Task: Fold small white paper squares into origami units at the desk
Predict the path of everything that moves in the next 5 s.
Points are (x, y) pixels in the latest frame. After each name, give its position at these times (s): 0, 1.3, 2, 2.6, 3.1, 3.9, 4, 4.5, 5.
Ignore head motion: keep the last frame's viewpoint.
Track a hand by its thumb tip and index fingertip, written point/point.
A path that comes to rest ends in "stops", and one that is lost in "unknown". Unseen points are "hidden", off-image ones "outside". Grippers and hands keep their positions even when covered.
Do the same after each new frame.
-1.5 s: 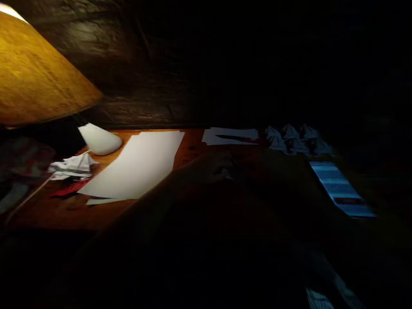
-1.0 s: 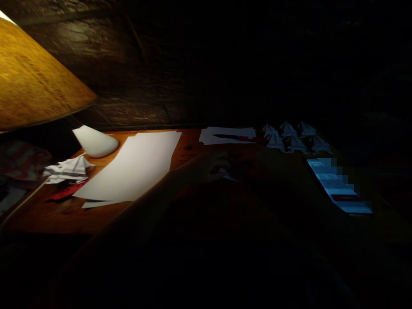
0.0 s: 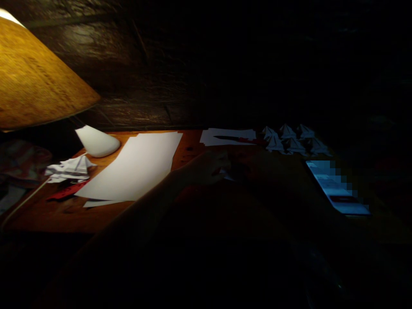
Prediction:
left hand: (225, 174)/(228, 172) (223, 175)/(229, 173) (221, 175)/(226, 174) (232, 178)/(235, 169) (227, 177)/(232, 173) (229, 182)/(241, 174) (229, 182)/(240, 175) (230, 182)/(241, 174) (230, 182)/(245, 173)
right hand: (243, 169)/(233, 163) (244, 166)/(239, 164) (244, 170)/(241, 170) (240, 174)/(243, 171) (243, 165)/(241, 159) (241, 163)/(240, 162) (242, 163)/(240, 161) (244, 162)/(239, 161) (243, 162)/(239, 154)

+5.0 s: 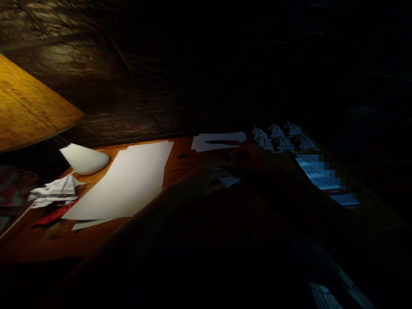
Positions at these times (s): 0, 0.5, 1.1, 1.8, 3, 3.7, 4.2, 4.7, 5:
left hand: (224, 186)/(238, 176) (225, 187)/(236, 177) (227, 191)/(237, 180) (226, 177)/(224, 164) (220, 179)/(219, 179) (219, 175)/(217, 175) stops
right hand: (236, 165)/(231, 157) (240, 166)/(231, 166) (234, 167)/(232, 170) (233, 169)/(227, 165) (235, 183)/(232, 187) (239, 183)/(233, 189) (240, 181)/(232, 188) unknown

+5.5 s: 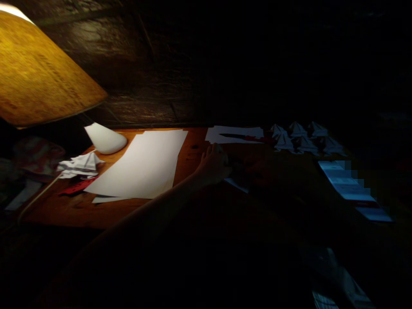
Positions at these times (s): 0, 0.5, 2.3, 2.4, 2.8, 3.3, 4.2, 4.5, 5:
left hand: (228, 170)/(226, 167) (228, 170)/(227, 163) (228, 164)/(235, 161) (228, 164)/(235, 160) (227, 163)/(234, 165) (227, 165)/(235, 158) (221, 170)/(229, 175) (219, 167)/(227, 174) (220, 166)/(225, 172)

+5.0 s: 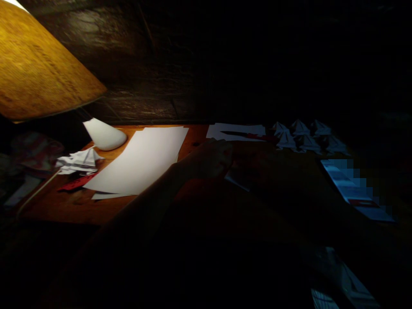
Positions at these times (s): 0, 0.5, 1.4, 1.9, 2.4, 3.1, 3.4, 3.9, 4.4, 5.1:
small folded white paper: (237, 180) (236, 180) (239, 180) (240, 181) (242, 179) stops
left hand: (222, 164)/(226, 169) (227, 171)/(234, 178) (229, 177)/(239, 178) (231, 181)/(240, 180) (230, 181)/(245, 179) (237, 189)/(249, 180) (238, 187)/(252, 185) (234, 186)/(247, 181) stops

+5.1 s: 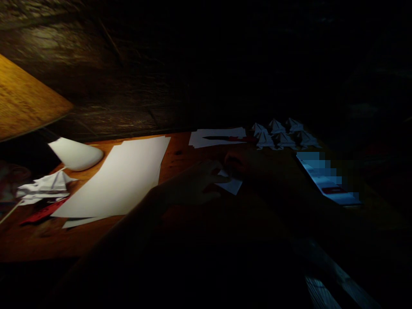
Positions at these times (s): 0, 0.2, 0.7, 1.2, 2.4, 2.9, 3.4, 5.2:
right hand: (231, 164)/(227, 166) (229, 164)/(226, 163) (227, 163)/(224, 160) (227, 164)/(223, 160) (228, 164)/(223, 156) (226, 163)/(222, 153) (236, 165)/(231, 165) (235, 164)/(233, 166)

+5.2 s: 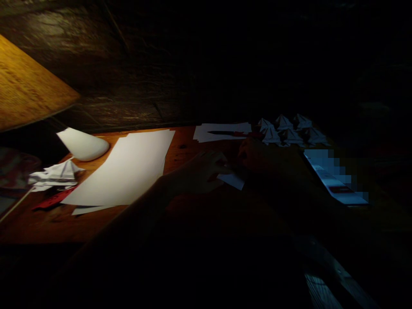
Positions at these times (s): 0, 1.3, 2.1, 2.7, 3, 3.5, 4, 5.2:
right hand: (239, 160)/(237, 161) (230, 166)/(236, 160) (239, 161)/(233, 157) (240, 161)/(235, 157) (240, 161)/(235, 157) (237, 163)/(235, 157) (235, 165)/(235, 157) (234, 165)/(236, 159)

